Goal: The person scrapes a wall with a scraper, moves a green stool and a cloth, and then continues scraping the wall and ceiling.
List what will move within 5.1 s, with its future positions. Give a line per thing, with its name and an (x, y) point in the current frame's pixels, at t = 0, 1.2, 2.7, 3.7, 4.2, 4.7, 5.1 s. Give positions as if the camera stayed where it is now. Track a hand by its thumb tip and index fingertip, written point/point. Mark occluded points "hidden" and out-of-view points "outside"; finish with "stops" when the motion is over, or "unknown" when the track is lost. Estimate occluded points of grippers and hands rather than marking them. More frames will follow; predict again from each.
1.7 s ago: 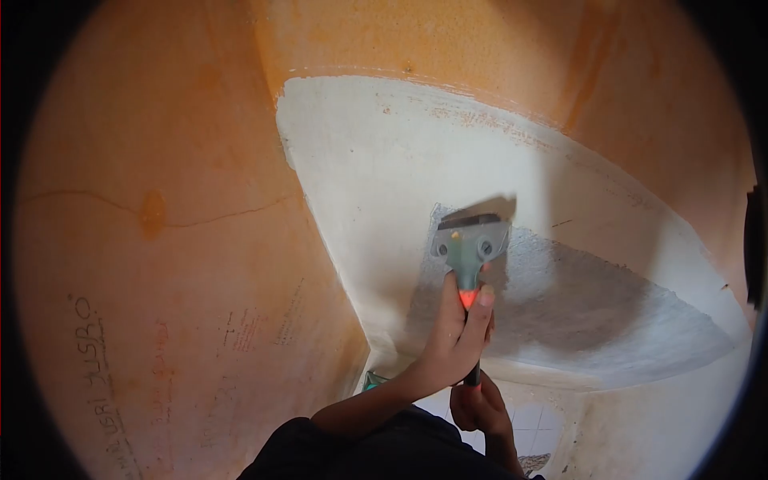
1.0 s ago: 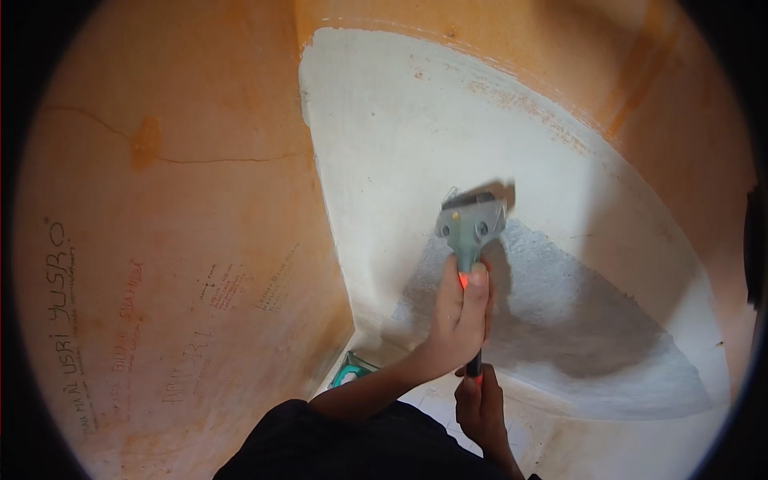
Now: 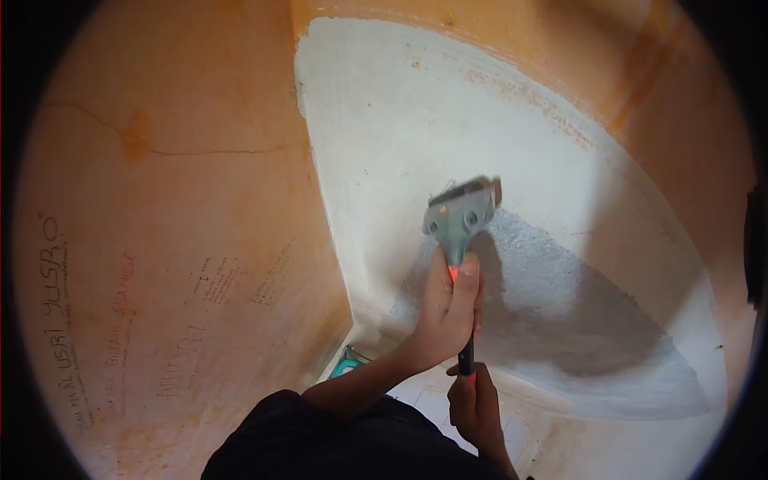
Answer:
left hand: (469, 260)/(475, 270) (470, 257)/(473, 270) (475, 263)/(478, 260) (478, 261)/(476, 259) (485, 263)/(481, 263) (489, 258)/(487, 248) (471, 269)/(472, 268)
right hand: (464, 381)/(455, 379) (455, 377)/(444, 374) (436, 380)/(419, 377) (432, 378)/(410, 371) (434, 378)/(414, 367) (436, 375)/(417, 365) (438, 379)/(445, 356)

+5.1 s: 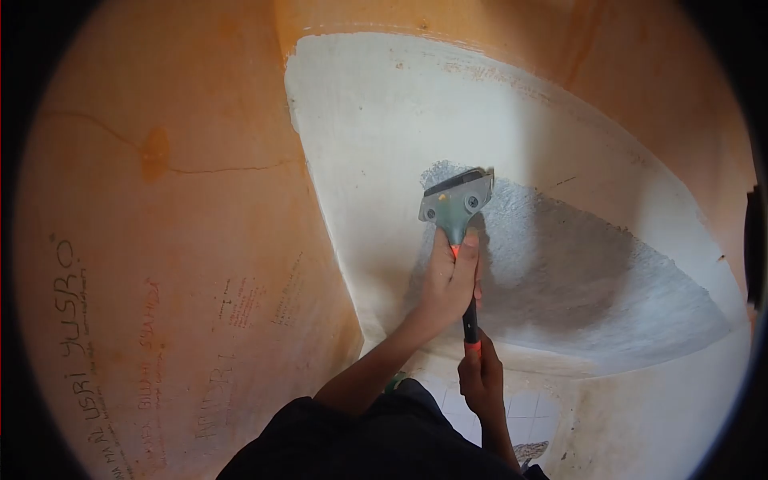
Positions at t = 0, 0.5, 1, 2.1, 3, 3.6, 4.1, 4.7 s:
grey scraper with black and orange handle: (455, 239) (456, 248) (453, 236) (439, 224) (457, 250) (445, 233) (450, 238) (452, 242)
left hand: (475, 237)/(474, 239) (476, 241)/(476, 251) (475, 232)/(475, 240) (459, 213)/(460, 227) (471, 242)/(472, 255) (471, 233)/(469, 250) stops
right hand: (468, 354)/(468, 333) (482, 358)/(481, 342) (491, 352)/(491, 329) (478, 354)/(476, 325) (474, 370)/(475, 345) (471, 358)/(473, 329) (483, 357)/(481, 330) (497, 370)/(491, 337)

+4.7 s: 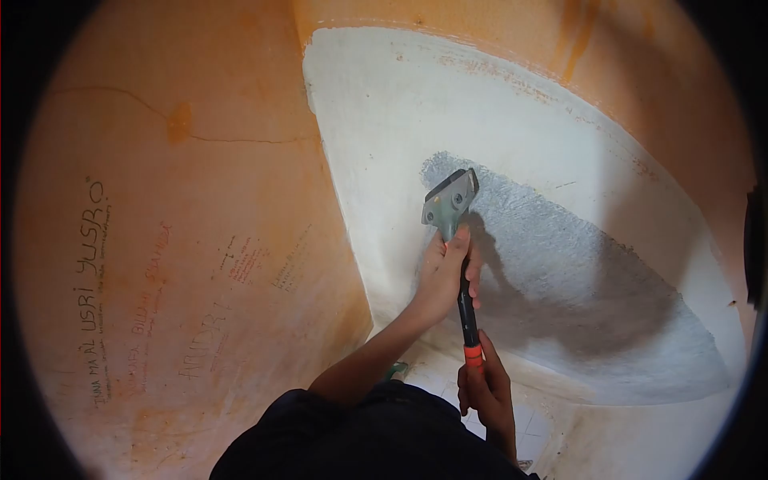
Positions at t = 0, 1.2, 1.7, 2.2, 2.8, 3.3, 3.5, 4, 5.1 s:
grey scraper with black and orange handle: (448, 233) (434, 204) (439, 215) (440, 213) (440, 207) (450, 208) (457, 219) stops
left hand: (463, 223)/(467, 247) (446, 192)/(456, 227) (452, 203)/(459, 234) (455, 204)/(461, 240) (458, 203)/(467, 223) (471, 202)/(474, 222) (478, 210)/(477, 231) (481, 214)/(482, 231) (472, 207)/(473, 230)
right hand: (474, 370)/(476, 336) (460, 357)/(468, 321) (453, 357)/(468, 323) (451, 358)/(463, 321) (453, 351)/(466, 312) (453, 353)/(467, 315) (462, 357)/(479, 319) (458, 359)/(474, 321) (455, 354)/(473, 318)

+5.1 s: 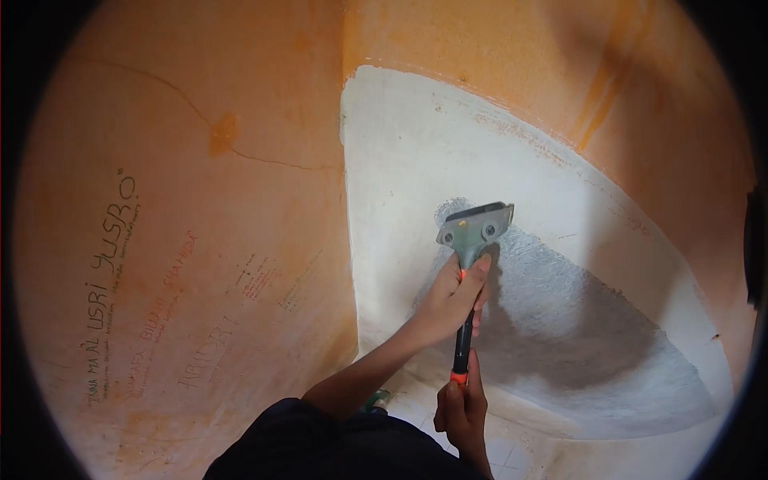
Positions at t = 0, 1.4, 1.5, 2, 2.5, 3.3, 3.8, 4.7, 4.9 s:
grey scraper with black and orange handle: (466, 260) (456, 247) (459, 259) (458, 262) (454, 262) (457, 277) (455, 276) (441, 277) (441, 276)
left hand: (485, 251)/(482, 271) (477, 244)/(477, 272) (478, 247)/(476, 275) (476, 256)/(477, 282) (466, 255)/(472, 284) (471, 269)/(473, 298) (469, 269)/(472, 297) (454, 276)/(454, 296) (451, 276)/(449, 294)
right hand: (455, 383)/(472, 351) (447, 387)/(465, 353) (445, 388)/(463, 353) (451, 388)/(468, 354) (462, 390)/(477, 355) (462, 396)/(476, 364) (455, 392)/(468, 361) (424, 379)/(441, 354) (416, 376)/(435, 351)

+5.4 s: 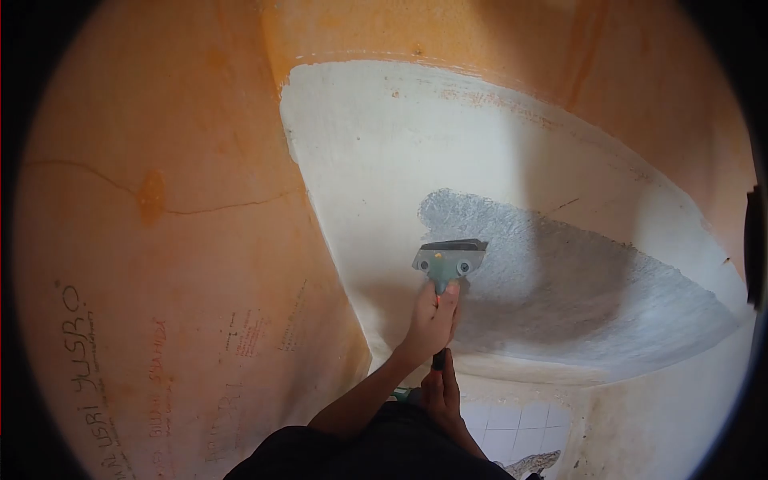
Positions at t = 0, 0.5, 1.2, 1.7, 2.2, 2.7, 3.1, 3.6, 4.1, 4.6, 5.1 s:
grey scraper with black and orange handle: (440, 283) (444, 289) (441, 277) (443, 279) (442, 284) (441, 287) (447, 283) (451, 278) (452, 273) stops
left hand: (451, 281)/(451, 297) (457, 290)/(456, 301) (454, 283)/(454, 295) (454, 281)/(455, 296) (449, 288)/(454, 307) (450, 289)/(454, 306) (460, 283)/(462, 300) (457, 274)/(472, 296) (458, 268)/(470, 293) (456, 266)/(468, 289) (454, 264)/(464, 290)
right hand: (432, 375)/(446, 348) (433, 378)/(443, 354) (431, 371)/(436, 347) (433, 374)/(441, 350) (432, 384)/(442, 360) (433, 382)/(447, 355) (446, 384)/(458, 357) (473, 389)/(479, 360) (483, 387)/(487, 357) (485, 386)/(488, 354) (474, 385)/(481, 351)

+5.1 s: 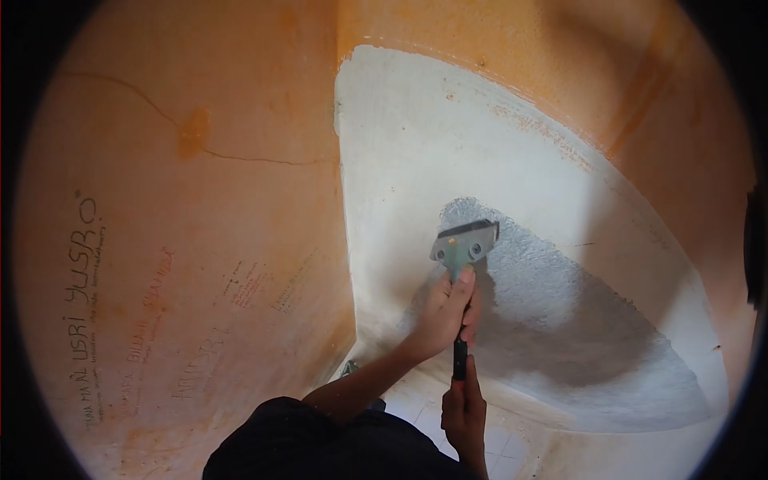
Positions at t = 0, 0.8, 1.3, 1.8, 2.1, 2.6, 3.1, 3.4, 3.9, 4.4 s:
grey scraper with black and orange handle: (456, 270) (448, 267) (449, 263) (449, 260) (448, 264) (446, 258) (449, 259) (453, 252) (452, 261) (452, 259)
left hand: (464, 265)/(467, 293) (458, 264)/(459, 290) (463, 258)/(463, 293) (459, 257)/(464, 285) (459, 254)/(462, 289) (460, 251)/(462, 278) (452, 253)/(463, 285) (459, 244)/(469, 273) (455, 249)/(464, 282) (460, 254)/(473, 285)
right hand: (452, 388)/(467, 358) (439, 383)/(456, 352) (442, 383)/(459, 352) (437, 381)/(456, 349) (438, 380)/(457, 348) (438, 378)/(456, 344) (438, 388)/(460, 355) (440, 391)/(460, 359) (440, 393)/(458, 362) (450, 397)/(468, 363)

